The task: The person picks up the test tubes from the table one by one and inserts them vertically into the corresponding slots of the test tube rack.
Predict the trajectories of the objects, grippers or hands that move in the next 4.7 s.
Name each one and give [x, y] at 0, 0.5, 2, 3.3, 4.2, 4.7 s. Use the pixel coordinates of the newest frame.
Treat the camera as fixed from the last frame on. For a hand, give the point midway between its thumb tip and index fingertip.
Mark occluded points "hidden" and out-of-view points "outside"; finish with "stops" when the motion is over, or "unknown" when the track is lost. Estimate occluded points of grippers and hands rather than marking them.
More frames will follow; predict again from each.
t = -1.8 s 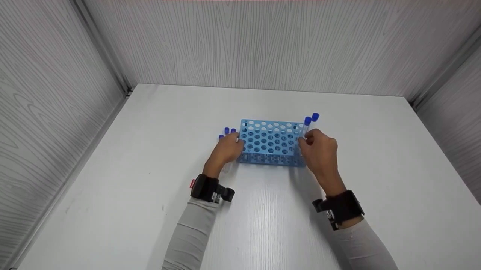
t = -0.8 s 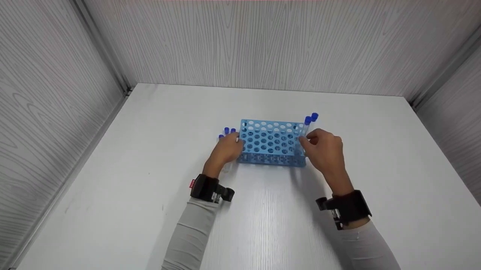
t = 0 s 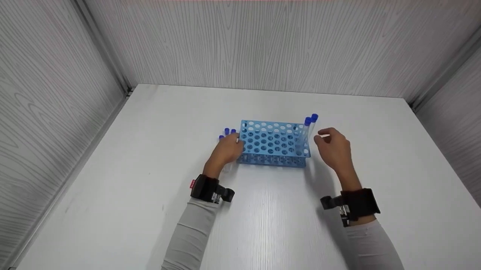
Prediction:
clear test tube with blue cap: [221, 140] [221, 140] [221, 140] [221, 140] [221, 140] [222, 158]
left hand: [238, 133] [237, 133] [237, 134] [237, 132] [215, 134] [215, 143]
right hand: [315, 130] [307, 137] [302, 145] stops

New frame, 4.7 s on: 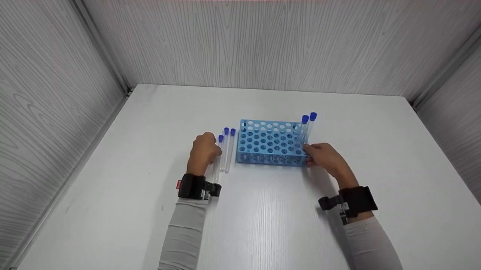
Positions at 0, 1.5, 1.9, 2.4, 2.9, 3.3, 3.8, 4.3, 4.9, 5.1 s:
clear test tube with blue cap: [219, 158] [216, 159] [217, 150] [223, 137] [232, 126] [234, 123] [239, 118] [245, 120] [249, 124] [250, 125]
left hand: [214, 143] [213, 146] [214, 143] [221, 130] [229, 120] [231, 113] [236, 110] [241, 113] [245, 117] [246, 119]

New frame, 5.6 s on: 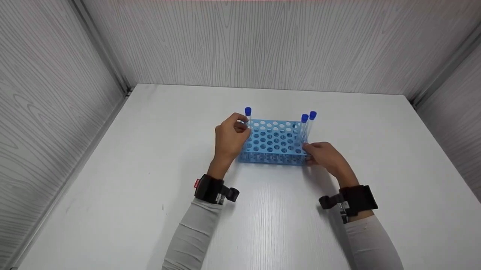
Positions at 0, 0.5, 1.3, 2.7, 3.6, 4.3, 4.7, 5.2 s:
left hand: [246, 122] [247, 123] [246, 124] [240, 122] [221, 128] [221, 137] [221, 138] [220, 141]

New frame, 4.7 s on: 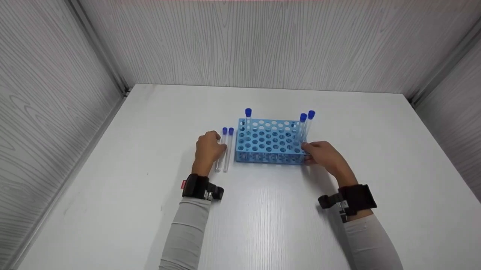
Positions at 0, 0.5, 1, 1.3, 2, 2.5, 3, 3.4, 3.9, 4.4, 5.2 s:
clear test tube with blue cap: [221, 149] [220, 150] [220, 150] [219, 150] [216, 143] [220, 132] [223, 123] [224, 117] [228, 115] [231, 116] [234, 116]
left hand: [220, 138] [219, 141] [218, 141] [217, 140] [213, 133] [216, 124] [220, 116] [220, 109] [224, 108] [227, 107] [231, 109]

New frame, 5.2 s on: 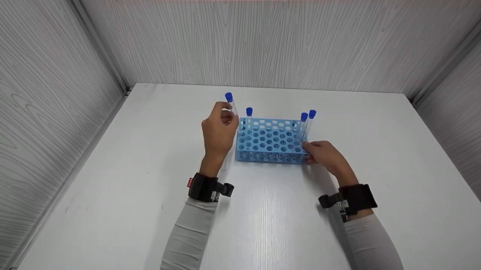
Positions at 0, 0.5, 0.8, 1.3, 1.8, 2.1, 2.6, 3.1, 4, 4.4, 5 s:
clear test tube with blue cap: [235, 115] [240, 117] [241, 119] [243, 121] stops
left hand: [232, 108] [236, 111] [237, 112] [239, 116] [239, 119] [239, 119] [238, 120] [232, 122] [227, 123] [227, 128] [227, 133]

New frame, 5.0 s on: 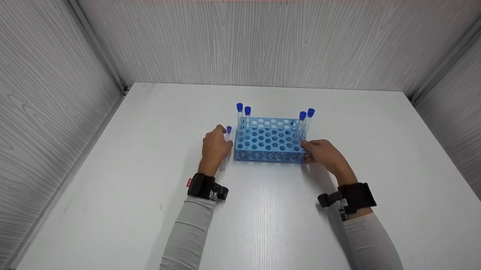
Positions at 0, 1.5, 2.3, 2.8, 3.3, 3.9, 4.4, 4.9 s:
clear test tube with blue cap: [225, 149] [225, 148] [224, 143] [222, 135] [222, 127] [226, 119] [230, 115] [234, 114]
left hand: [225, 133] [224, 142] [222, 135] [221, 128] [220, 121] [224, 114] [227, 110] [230, 110]

